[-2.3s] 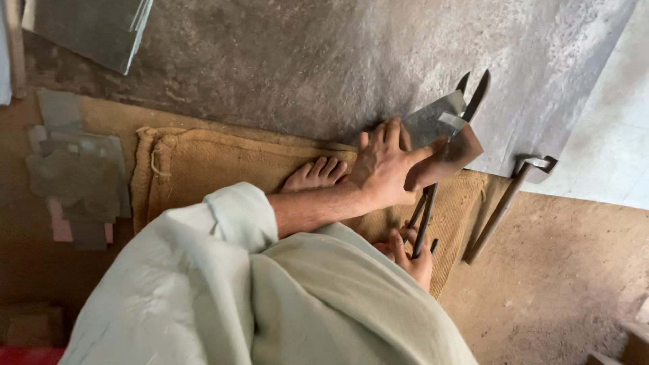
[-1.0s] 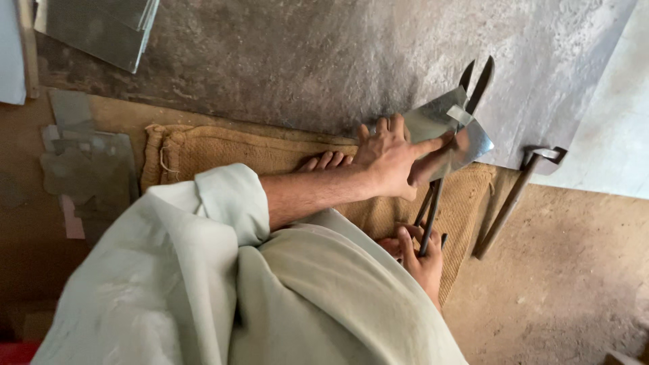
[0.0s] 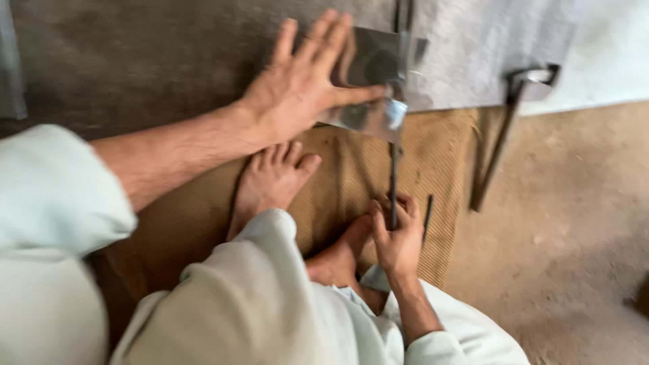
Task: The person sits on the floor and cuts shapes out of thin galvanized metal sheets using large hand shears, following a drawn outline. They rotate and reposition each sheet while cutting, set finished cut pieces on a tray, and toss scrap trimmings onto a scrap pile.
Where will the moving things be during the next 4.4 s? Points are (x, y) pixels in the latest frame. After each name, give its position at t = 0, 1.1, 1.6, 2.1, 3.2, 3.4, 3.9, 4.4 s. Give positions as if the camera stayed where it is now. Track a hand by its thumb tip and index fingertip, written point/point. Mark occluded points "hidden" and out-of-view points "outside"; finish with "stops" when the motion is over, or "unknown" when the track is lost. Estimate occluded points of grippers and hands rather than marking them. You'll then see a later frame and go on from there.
large metal hand shears: (398, 117) (403, 110) (404, 100) (411, 106) (410, 114) (408, 116) (404, 117) (402, 115)
small galvanized metal sheet: (370, 79) (386, 61) (384, 54) (387, 63) (385, 85) (381, 81) (387, 106) (386, 110)
left hand: (335, 100)/(387, 89) (321, 48)/(365, 58) (354, 35)/(372, 22) (402, 35)/outside (374, 65)/(346, 69) (381, 66)/(349, 48) (375, 91)/(362, 117) (375, 91)/(350, 107)
right hand: (374, 208)/(379, 200) (370, 211)/(378, 217) (379, 204)/(380, 207) (384, 200)/(385, 207) (384, 192)/(385, 195) (386, 201)/(375, 202) (379, 204)/(376, 197) (391, 197)/(378, 186)

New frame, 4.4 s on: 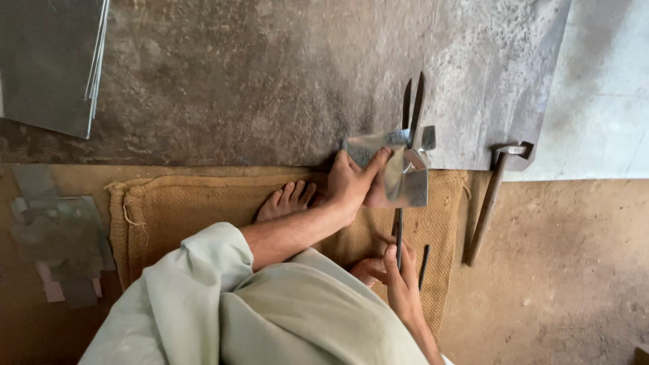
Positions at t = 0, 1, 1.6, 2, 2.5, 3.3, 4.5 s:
small galvanized metal sheet: (392, 168) (370, 142) (374, 123) (376, 116) (389, 115) (385, 124) (379, 142)
left hand: (385, 153)/(361, 163) (382, 137)/(355, 93) (390, 128)/(384, 70) (362, 144)/(330, 103) (366, 135)/(349, 88) (369, 145)/(345, 101) (366, 168)/(341, 130)
right hand: (393, 245)/(380, 234) (388, 253)/(392, 245) (388, 253)/(397, 242) (394, 254)/(402, 238) (393, 258)/(394, 256) (387, 252)/(387, 256) (379, 252)/(381, 249)

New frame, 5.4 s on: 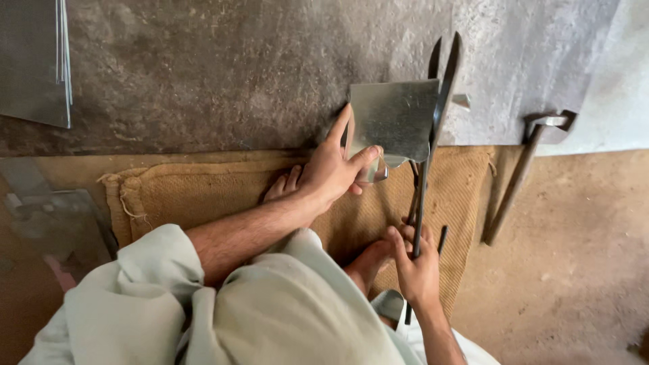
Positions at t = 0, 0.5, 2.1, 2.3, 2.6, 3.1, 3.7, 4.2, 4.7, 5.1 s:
large metal hand shears: (426, 157) (428, 154) (421, 150) (423, 143) (425, 143) (433, 149) (430, 147) (439, 137) (432, 147) (431, 143)
small galvanized metal sheet: (393, 124) (391, 107) hidden (449, 90) (438, 82) (436, 77) (420, 90) (431, 85) (421, 107) (418, 94)
left hand: (377, 152)/(347, 104) (368, 131)/(356, 64) unknown
right hand: (391, 234)/(394, 230) (393, 241)/(396, 230) (385, 226)/(389, 235) (390, 223)/(393, 233) (394, 223)/(398, 236) (403, 226)/(408, 211) (405, 220)/(405, 219) (409, 218)/(408, 215) (411, 222)/(412, 216) (404, 220)/(406, 213)

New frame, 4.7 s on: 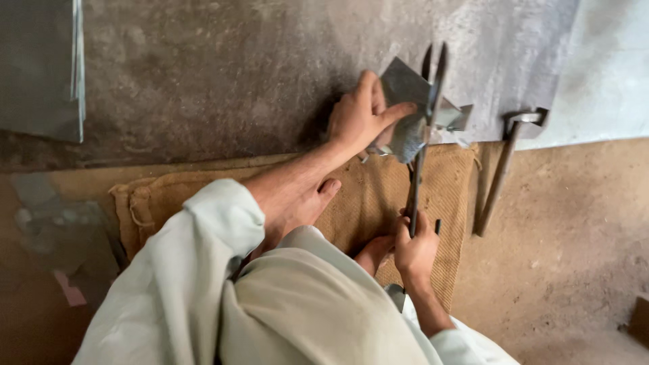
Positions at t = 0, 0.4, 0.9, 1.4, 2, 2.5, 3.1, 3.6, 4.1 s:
small galvanized metal sheet: (411, 109) (407, 98) (400, 106) (409, 85) (386, 98) (411, 84) (412, 83) (418, 74) (416, 87)
left hand: (410, 110)/(382, 97) (419, 158)/(360, 80) (405, 165)/(364, 90) (375, 131)/(401, 43) (400, 132)/(401, 150) (411, 114)/(394, 136) (412, 113)/(398, 119) (417, 115)/(402, 129) (412, 122)/(386, 141)
right hand: (407, 219)/(408, 213) (401, 217)/(403, 210) (384, 228)/(389, 224) (392, 218)/(394, 218) (391, 235)/(394, 219) (389, 224)/(394, 227) (402, 224)/(412, 209) (400, 220)/(404, 215) (399, 220)/(399, 215)

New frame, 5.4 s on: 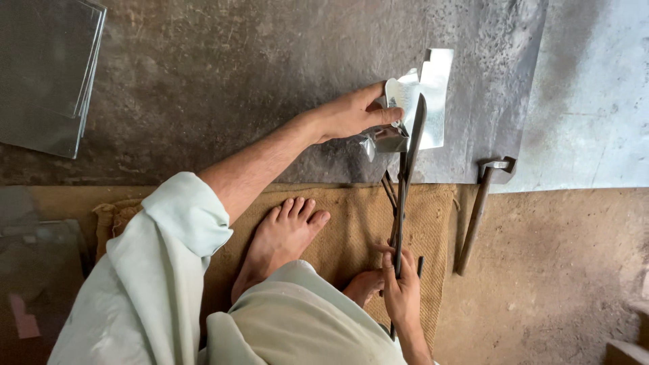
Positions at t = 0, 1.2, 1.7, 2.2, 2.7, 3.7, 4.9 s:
large metal hand shears: (405, 188) (395, 178) (396, 183) (403, 188) (405, 191) (393, 186) (329, 140)
small galvanized metal sheet: (418, 106) (433, 114) (431, 123) (388, 127) (374, 135) (365, 142) (309, 125)
left hand: (398, 117)/(400, 96) (395, 128)/(402, 111) (390, 139)/(397, 118) (374, 160)/(383, 160) (377, 171)/(376, 173) (370, 182)/(372, 184) (336, 147)/(339, 146)
right hand: (386, 254)/(378, 248) (379, 250)/(382, 250) (374, 254)/(377, 256) (383, 263)/(382, 260) (375, 262)/(374, 260) (380, 255)/(380, 252) outside

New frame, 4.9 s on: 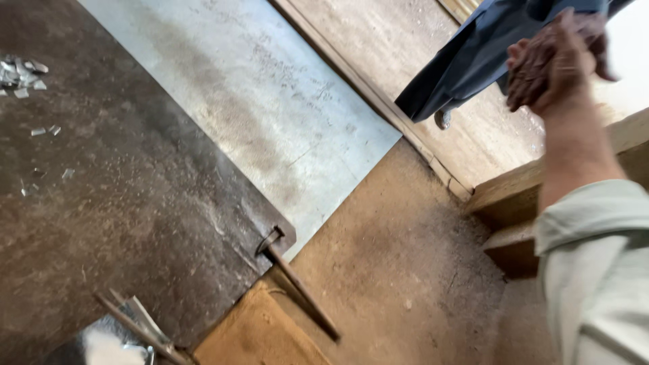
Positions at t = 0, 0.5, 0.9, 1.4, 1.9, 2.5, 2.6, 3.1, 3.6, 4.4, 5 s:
large metal hand shears: (147, 335) (180, 336) (205, 337) (235, 338) (246, 307) (244, 304) (243, 306) stops
small galvanized metal sheet: (110, 347) (116, 344) (122, 342) (130, 338) (138, 331) (140, 312) (145, 323) (143, 293) (153, 294) (148, 291) (109, 249)
right hand: (558, 28)/(539, 44) (518, 65)/(508, 73) (382, 251)/(368, 236) outside outside outside outside outside outside outside outside

